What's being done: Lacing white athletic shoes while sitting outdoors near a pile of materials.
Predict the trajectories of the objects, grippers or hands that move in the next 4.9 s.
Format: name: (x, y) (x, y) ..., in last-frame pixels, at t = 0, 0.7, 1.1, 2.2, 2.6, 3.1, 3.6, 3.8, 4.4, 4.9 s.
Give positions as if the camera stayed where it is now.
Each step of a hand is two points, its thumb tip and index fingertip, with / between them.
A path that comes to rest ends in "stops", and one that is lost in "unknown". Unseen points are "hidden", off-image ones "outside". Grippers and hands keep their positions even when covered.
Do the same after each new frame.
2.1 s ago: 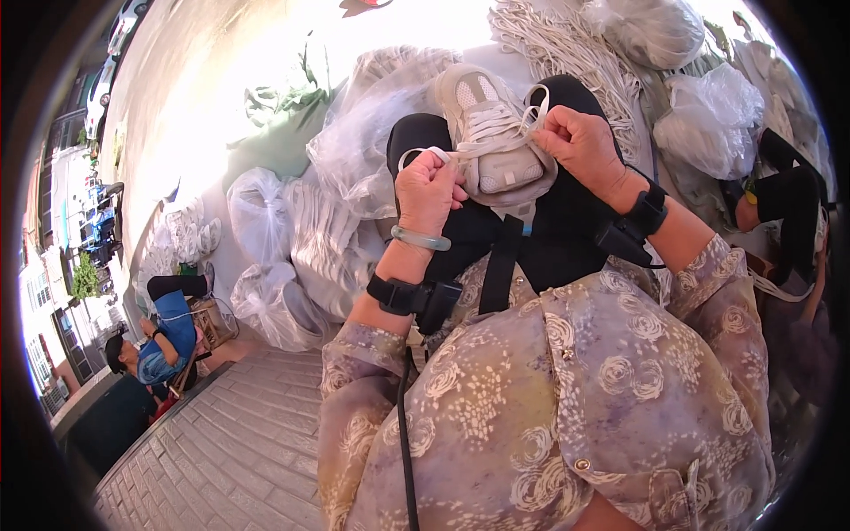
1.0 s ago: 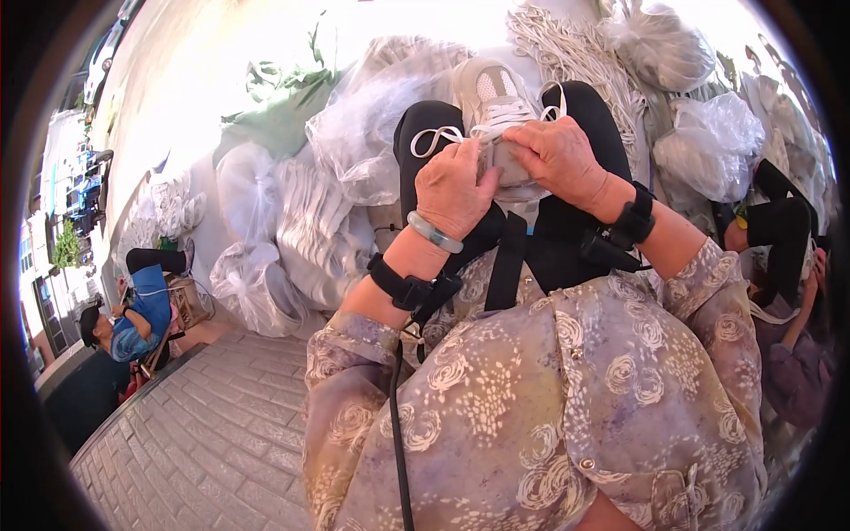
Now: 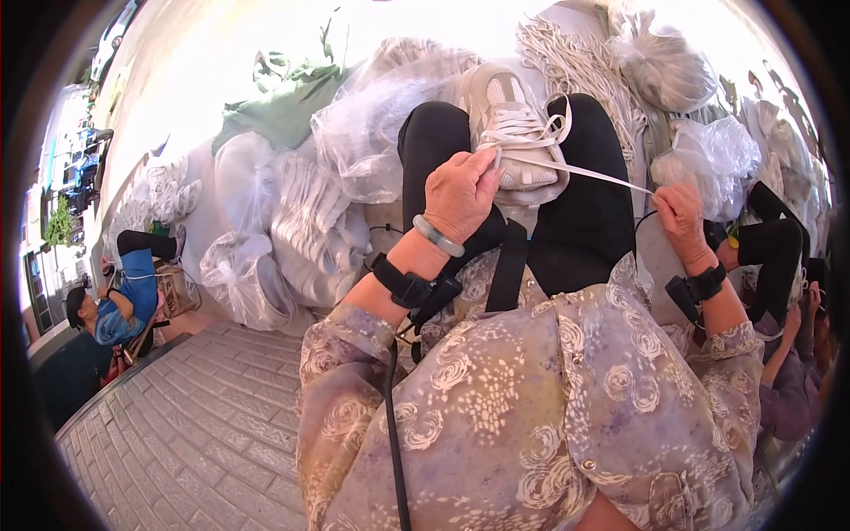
white and beige athletic shoe upper: (514, 133) (509, 134) (508, 135) (500, 115) (507, 124) (504, 138) (506, 138) (506, 133) (510, 129) (514, 136)
white flat shoelace: (523, 138) (513, 134) (515, 134) (526, 124) (520, 129) (506, 136) (507, 133) (508, 128) (519, 128) (512, 137)
left hand: (496, 171)/(491, 155) (476, 150)/(475, 145) (492, 137)/(478, 146) (519, 155)/(518, 148) (499, 159)/(497, 153) (375, 216)/(364, 209) (477, 165)/(462, 149) (487, 158)/(479, 142) (504, 158)/(498, 152) (452, 158)/(450, 160)
right hand: (654, 197)/(656, 197) (575, 185)/(575, 165) (559, 192)/(556, 162) (539, 161)/(543, 158) (538, 163)/(542, 145) (550, 156)/(553, 145) (540, 144)/(544, 148) (543, 147)/(539, 143) (541, 166)/(543, 163) (573, 148)/(575, 149)

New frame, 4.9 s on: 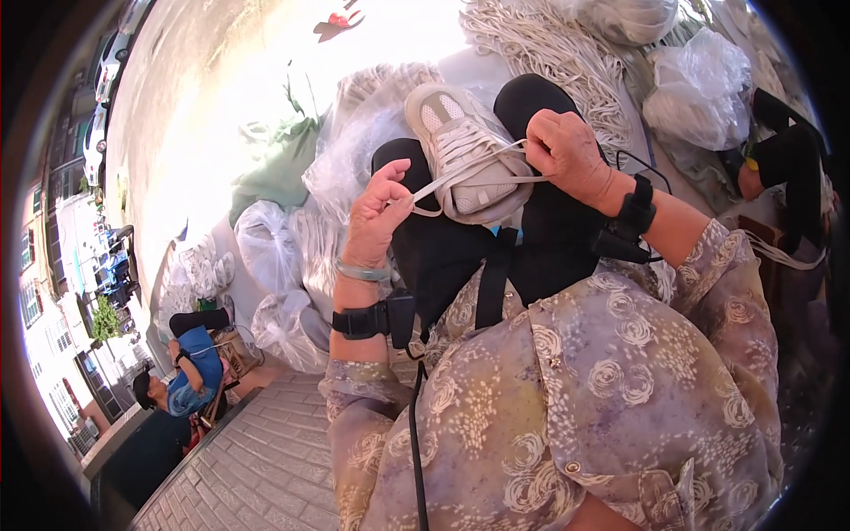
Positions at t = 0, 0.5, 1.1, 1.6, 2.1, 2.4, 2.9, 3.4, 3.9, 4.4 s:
left hand: (417, 198)/(416, 199) (451, 191)/(442, 194) (418, 171)/(422, 186) (417, 184)/(423, 178) (390, 168)/(389, 160) (404, 173)/(406, 170) (437, 174)/(431, 168) (447, 212)/(436, 212) (416, 252)/(409, 260) (347, 261)/(343, 262)
right hand: (534, 141)/(536, 142) (515, 145)/(513, 143) (516, 138)/(515, 135) (507, 123)/(512, 118) (531, 181)/(528, 151) (538, 173)/(537, 166) (624, 146)/(625, 144) (634, 144)/(632, 134) (651, 116)/(646, 106) (574, 139)/(580, 156)

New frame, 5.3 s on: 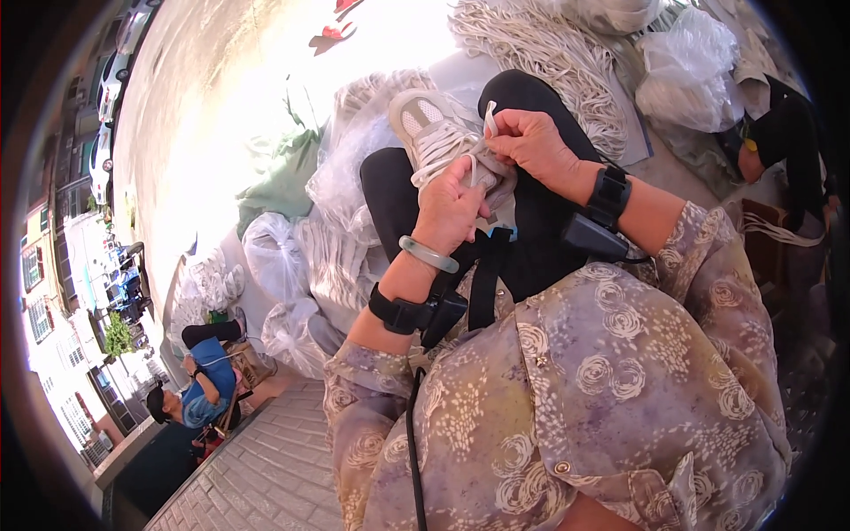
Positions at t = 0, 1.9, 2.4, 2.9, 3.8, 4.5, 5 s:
left hand: (484, 185)/(479, 160) (477, 163)/(478, 168) (417, 236)/(418, 238) (369, 196)/(372, 199) (434, 167)/(436, 170) (429, 159)/(428, 162) (430, 164)/(425, 166)
right hand: (490, 143)/(490, 143) (493, 166)/(492, 160) (495, 160)/(490, 137) (504, 158)/(499, 136) (473, 180)/(475, 185) (468, 178)/(473, 178) (471, 178)/(468, 178)

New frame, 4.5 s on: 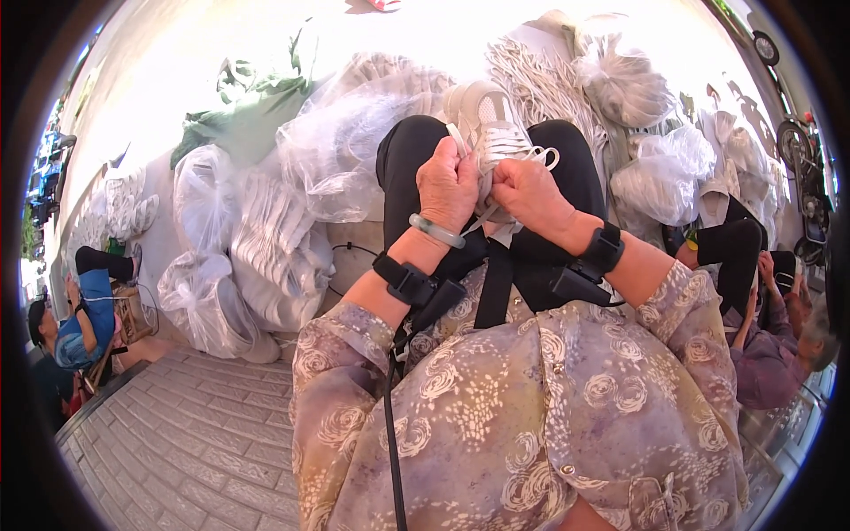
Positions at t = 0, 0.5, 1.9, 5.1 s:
left hand: (470, 153)/(465, 156) (471, 158)/(465, 157) (479, 157)/(473, 157) (428, 166)/(429, 170)

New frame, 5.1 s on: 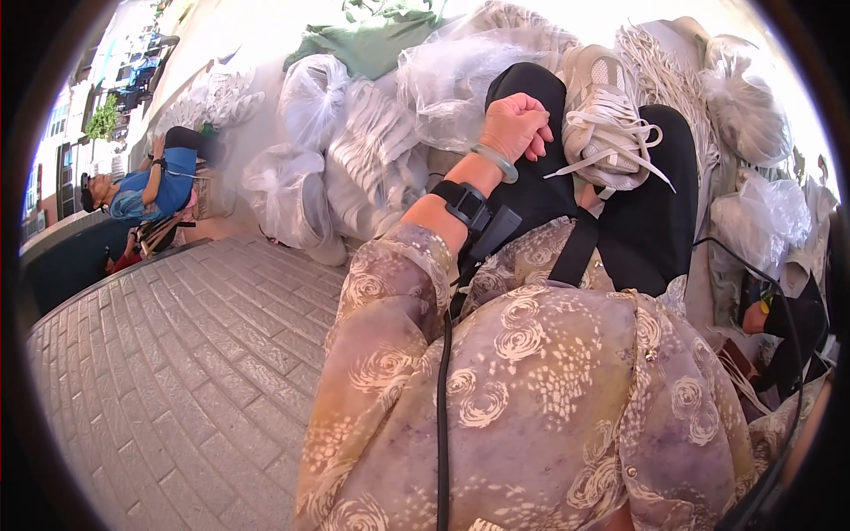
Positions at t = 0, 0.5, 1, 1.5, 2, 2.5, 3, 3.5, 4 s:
white and beige athletic shoe upper: (604, 119) (604, 119) (610, 119) (608, 112) (681, 109) (696, 113) (707, 78) (685, 83) (619, 134)
white flat shoelace: (608, 127) (608, 127) (608, 127) (608, 104) (719, 118) (734, 182) (728, 163) (721, 143) (650, 116)
white and beige athletic shoe upper: hidden hidden hidden hidden (601, 105) (604, 104) (635, 169) (440, 85) outside
left hand: (546, 115)/(546, 119) (551, 119)/(549, 122) (564, 154)/(559, 142) (571, 121)/(564, 113) (544, 109)/(544, 114) (565, 120)/(551, 119) (584, 136)/(581, 129) (379, 80)/(390, 74) (391, 32)/(403, 38)

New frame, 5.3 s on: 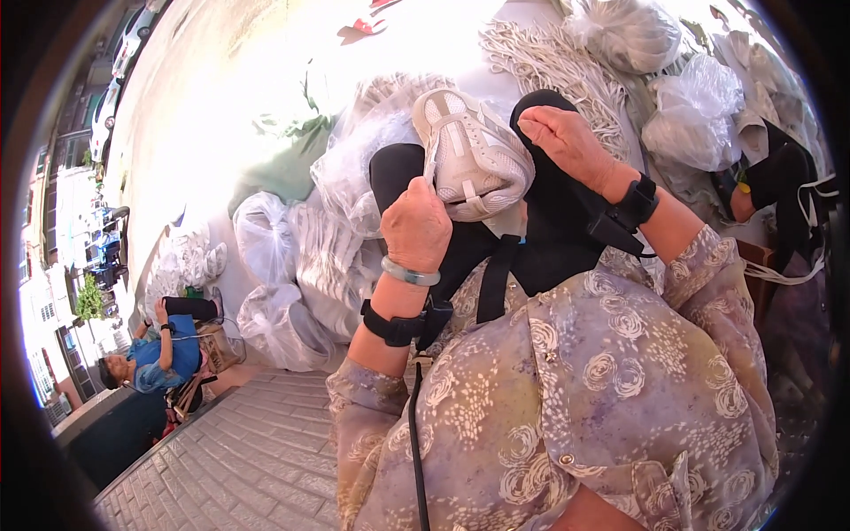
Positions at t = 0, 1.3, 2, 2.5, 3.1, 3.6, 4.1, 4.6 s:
white and beige athletic shoe upper: (471, 154) (481, 147) (469, 157) (483, 142) (490, 130) (542, 119) (481, 132) (471, 133)
white flat shoelace: hidden hidden hidden (633, 130) (546, 139) (631, 77) (563, 123) (504, 156)
left hand: (431, 192)/(425, 195) (439, 213)/(433, 208) (434, 239)/(424, 226) (446, 219)/(439, 208) (504, 169)/(494, 130) (480, 209)/(502, 225) (476, 183)/(478, 194) (479, 174)/(476, 178)
right hand: (524, 127)/(522, 124) (605, 119)/(602, 123) (614, 168)/(613, 162) (635, 143)/(635, 145) (561, 162)/(554, 160) unknown

